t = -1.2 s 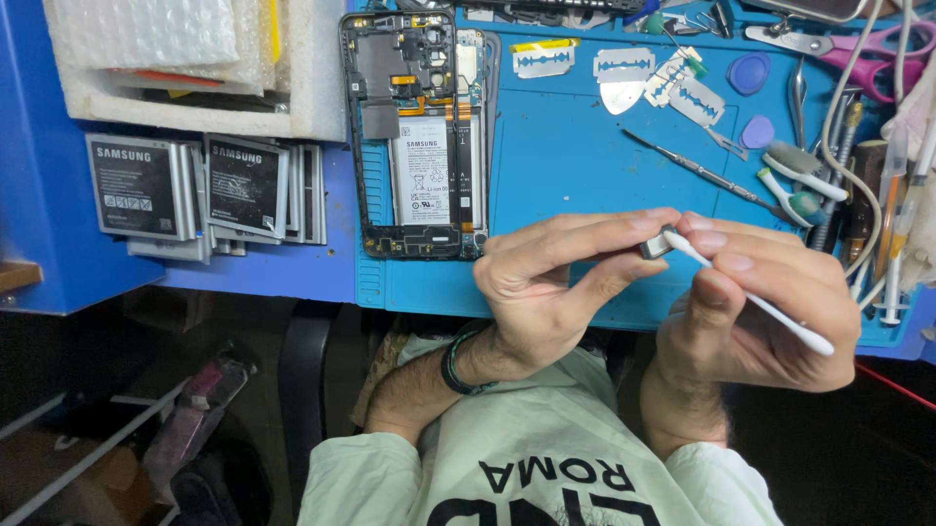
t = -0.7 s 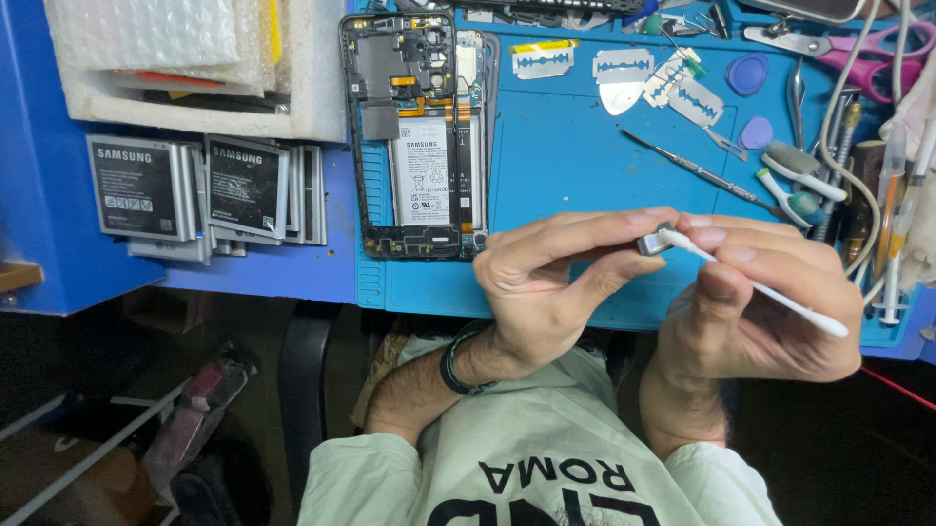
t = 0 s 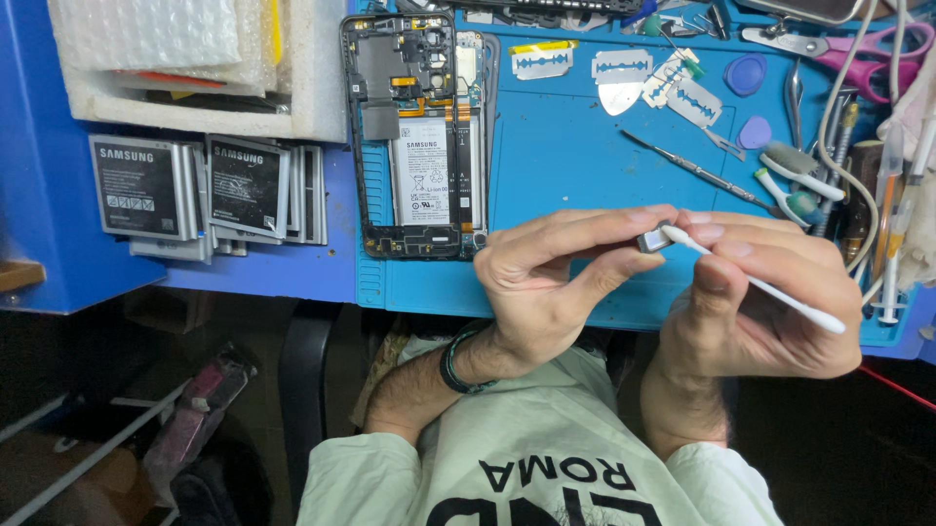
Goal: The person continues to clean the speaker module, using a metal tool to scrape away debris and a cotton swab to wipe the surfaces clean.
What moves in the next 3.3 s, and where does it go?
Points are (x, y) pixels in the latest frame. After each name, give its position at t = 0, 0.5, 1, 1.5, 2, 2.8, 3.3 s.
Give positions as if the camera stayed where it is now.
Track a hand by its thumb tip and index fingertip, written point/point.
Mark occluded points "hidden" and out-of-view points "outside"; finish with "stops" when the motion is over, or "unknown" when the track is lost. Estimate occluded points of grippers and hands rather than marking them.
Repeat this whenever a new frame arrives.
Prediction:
white cotton swab: (753, 281) (756, 277) (756, 278) (759, 279) (775, 283) (742, 275) (743, 277)
right hand: (722, 264)/(730, 253) (725, 265)/(729, 252) (725, 265)/(721, 252) (735, 275)/(740, 256) (753, 269)/(769, 253) (713, 257)/(786, 249) (712, 256)/(778, 260)

